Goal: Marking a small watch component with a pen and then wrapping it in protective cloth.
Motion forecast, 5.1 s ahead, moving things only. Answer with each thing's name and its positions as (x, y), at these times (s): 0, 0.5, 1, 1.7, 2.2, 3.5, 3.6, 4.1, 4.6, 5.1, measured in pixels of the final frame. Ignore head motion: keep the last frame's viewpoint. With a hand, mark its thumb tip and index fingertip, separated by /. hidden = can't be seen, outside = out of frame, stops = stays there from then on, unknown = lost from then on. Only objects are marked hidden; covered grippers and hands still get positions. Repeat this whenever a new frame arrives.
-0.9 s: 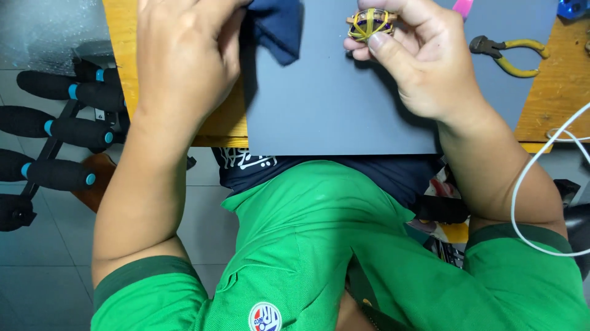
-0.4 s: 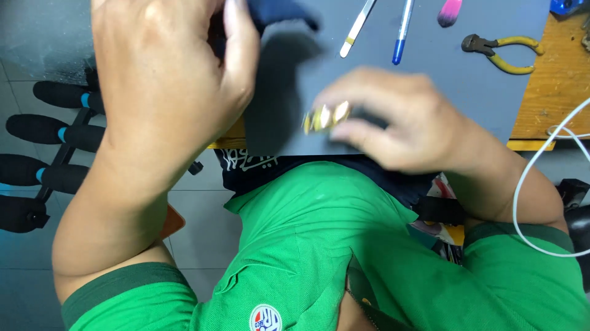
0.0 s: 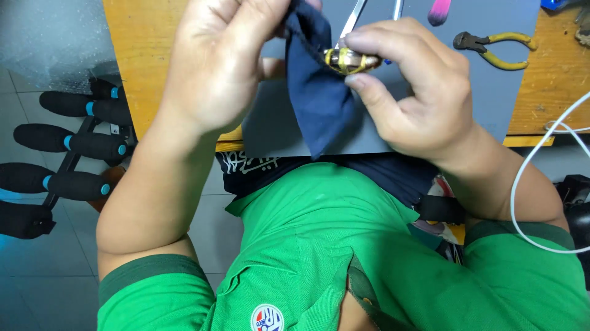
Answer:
navy blue cloth: (315, 87) (346, 57) (365, 65) (362, 82) (379, 73) (398, 10) (397, 1) outside outside outside
watch case bound with yellow rubber bands: (350, 61) (352, 56) (344, 33) (352, 43) (359, 46) outside outside outside outside outside
left hand: outside/(302, 17) (332, 64)/(346, 7) (332, 47)/(325, 11) (343, 61)/(335, 42) (343, 48)/(347, 24) outside outside outside outside outside
right hand: (349, 71)/(350, 43) (346, 61)/(362, 34) (382, 40)/(380, 41) (375, 50)/(393, 35) (392, 29)/(400, 24) outside outside outside outside outside

